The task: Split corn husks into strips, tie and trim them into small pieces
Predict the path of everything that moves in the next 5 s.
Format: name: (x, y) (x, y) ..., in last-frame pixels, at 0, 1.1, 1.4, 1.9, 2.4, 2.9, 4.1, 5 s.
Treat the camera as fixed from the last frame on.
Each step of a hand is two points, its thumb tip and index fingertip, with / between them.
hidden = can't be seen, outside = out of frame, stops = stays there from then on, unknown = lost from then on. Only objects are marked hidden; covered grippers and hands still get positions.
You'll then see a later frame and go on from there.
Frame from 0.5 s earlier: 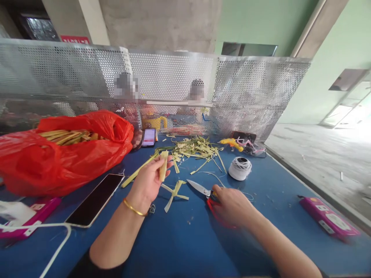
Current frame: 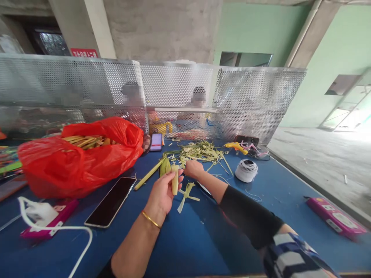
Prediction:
scissors with red and yellow handles: (208, 192) (208, 192) (208, 192) (208, 192) (208, 192) (208, 192) (223, 202) (227, 189)
folded pale green corn husk piece: (175, 180) (209, 171) (213, 177) (208, 176) (203, 177) (213, 187) (203, 180) (197, 171)
left hand: (175, 173)/(177, 170) (208, 172)/(202, 170) (212, 176)/(210, 176) (213, 178)/(212, 179) (211, 172)/(207, 174) (221, 181)/(216, 186) (212, 174)/(207, 177) (203, 169)/(199, 173)
right hand: (184, 170)/(184, 169) (213, 172)/(216, 175) (218, 171)/(217, 176) (218, 177)/(215, 176) (219, 191)/(216, 188) (216, 180)/(217, 185) (234, 210)/(224, 199) (223, 190)/(215, 191)

